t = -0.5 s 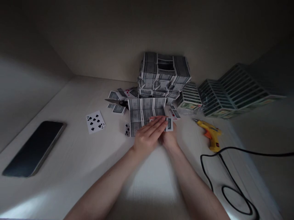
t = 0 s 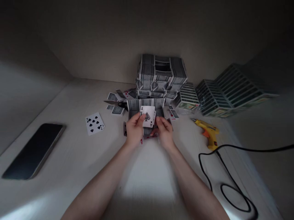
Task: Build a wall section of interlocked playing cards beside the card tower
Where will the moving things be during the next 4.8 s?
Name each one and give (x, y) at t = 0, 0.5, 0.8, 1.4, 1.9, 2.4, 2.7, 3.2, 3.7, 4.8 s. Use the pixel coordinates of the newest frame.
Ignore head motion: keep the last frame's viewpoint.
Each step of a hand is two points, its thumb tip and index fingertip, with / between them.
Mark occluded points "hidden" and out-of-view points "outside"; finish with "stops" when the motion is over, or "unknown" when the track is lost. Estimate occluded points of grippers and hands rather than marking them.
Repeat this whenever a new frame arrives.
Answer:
ace of spades playing card: (147, 117) (151, 119) (145, 123) (144, 124) (145, 122) (150, 120) (149, 121) (146, 124) (145, 125) (152, 121)
left hand: (146, 116)/(147, 118) (151, 118)/(151, 121) (157, 123)/(154, 119) (154, 120)/(153, 119) (151, 116)/(153, 116) (149, 117)/(149, 119) (150, 117)/(149, 116) (154, 120)/(151, 119) (152, 118)/(150, 120) (148, 116)/(151, 113)
right hand: (157, 119)/(153, 122) (155, 120)/(151, 124) (149, 125)/(147, 130) (147, 126)/(145, 131) (150, 123)/(148, 122) (155, 121)/(156, 116) (154, 121)/(155, 117) (150, 123)/(153, 126) (150, 123)/(151, 127) (158, 119)/(158, 115)

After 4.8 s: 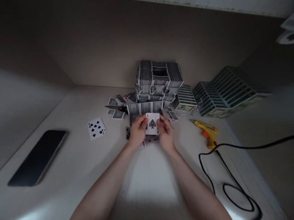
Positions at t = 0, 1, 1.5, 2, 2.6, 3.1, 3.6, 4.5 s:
ace of spades playing card: (153, 124) (151, 127) (151, 127) (151, 128) (151, 135) (151, 135) (149, 129) (146, 131)
left hand: (148, 119)/(151, 116) (146, 121)/(149, 120) (146, 122)/(149, 121) (146, 122)/(149, 122) (146, 127)/(151, 127) (147, 127)/(150, 128) (148, 120)/(148, 123) (150, 119)/(149, 123)
right hand: (158, 121)/(157, 117) (157, 123)/(157, 121) (157, 123)/(156, 122) (156, 124)/(156, 122) (156, 120)/(153, 127) (152, 124)/(151, 129) (156, 121)/(155, 130) (150, 124)/(146, 127)

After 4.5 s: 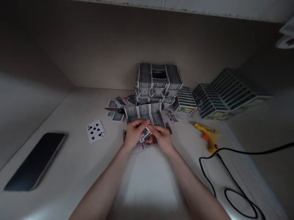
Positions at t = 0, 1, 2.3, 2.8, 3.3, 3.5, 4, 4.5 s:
right hand: (149, 127)/(146, 130) (150, 127)/(148, 135) (151, 126)/(149, 133) (150, 126)/(149, 134) (151, 125)/(149, 134) (151, 125)/(149, 133) (151, 124)/(149, 133) (150, 125)/(149, 136)

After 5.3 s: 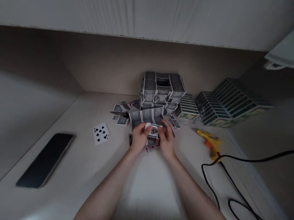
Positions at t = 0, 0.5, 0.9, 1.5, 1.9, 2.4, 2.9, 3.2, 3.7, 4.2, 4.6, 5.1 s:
ace of spades playing card: (154, 131) (155, 127) (153, 131) (150, 134) (151, 134) (151, 135) (150, 135) (150, 136) (151, 135) (152, 136) (153, 140) (151, 139)
left hand: (152, 127)/(151, 130) (151, 126)/(152, 126) (150, 127)/(149, 124) (146, 128)/(146, 128) (146, 128)/(146, 128) (147, 129)/(147, 128) (146, 129)/(149, 129) (147, 129)/(149, 129) stops
right hand: (160, 128)/(157, 125) (158, 128)/(160, 132) (157, 129)/(156, 128) (156, 132)/(154, 131) (155, 131)/(154, 131) (155, 132)/(154, 132) (155, 132)/(154, 133) (154, 132)/(154, 133) (155, 132)/(155, 133) (158, 133)/(155, 131) (155, 131)/(154, 142) (154, 130)/(152, 145)

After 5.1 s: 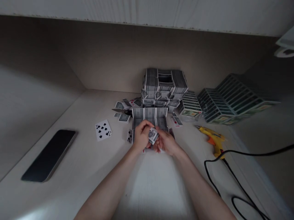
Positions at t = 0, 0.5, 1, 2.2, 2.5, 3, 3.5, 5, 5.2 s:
ace of spades playing card: (153, 136) (153, 137) (152, 136) (153, 134) (154, 134) (155, 132) (155, 134) (148, 130) (149, 129)
left hand: (150, 127)/(153, 128) (152, 126)/(154, 129) (149, 128)/(153, 124) (157, 125)/(156, 127) (156, 125)/(158, 125) (155, 124)/(157, 124) (155, 127)/(158, 125) (149, 118)/(151, 121) (150, 119)/(153, 120)
right hand: (156, 127)/(154, 141) (155, 127)/(150, 139) (154, 130)/(151, 139) (156, 128)/(151, 132) (157, 127)/(152, 132) (156, 127)/(152, 131) (156, 128)/(152, 132) (151, 131)/(148, 135) (153, 130)/(149, 131)

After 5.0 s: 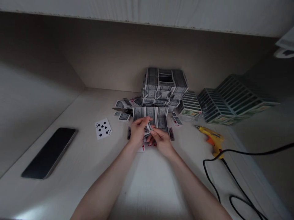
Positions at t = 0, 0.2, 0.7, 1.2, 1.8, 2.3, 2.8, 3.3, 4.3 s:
ace of spades playing card: (147, 129) (149, 128) (152, 130) (152, 131) (152, 129) (153, 130) (152, 123) (153, 124) (156, 128)
left hand: (149, 117)/(151, 120) (150, 117)/(152, 119) (156, 124)/(156, 123) (155, 125)/(155, 124) (154, 124)/(154, 122) (155, 125)/(155, 124) (152, 122)/(152, 115) (149, 121)/(150, 114) (152, 123)/(158, 120)
right hand: (151, 130)/(148, 134) (152, 129)/(149, 130) (155, 127)/(152, 132) (155, 128)/(154, 132) (155, 128)/(153, 131) (155, 128)/(154, 132) (152, 128)/(152, 127) (154, 127)/(155, 132) (157, 128)/(155, 128)

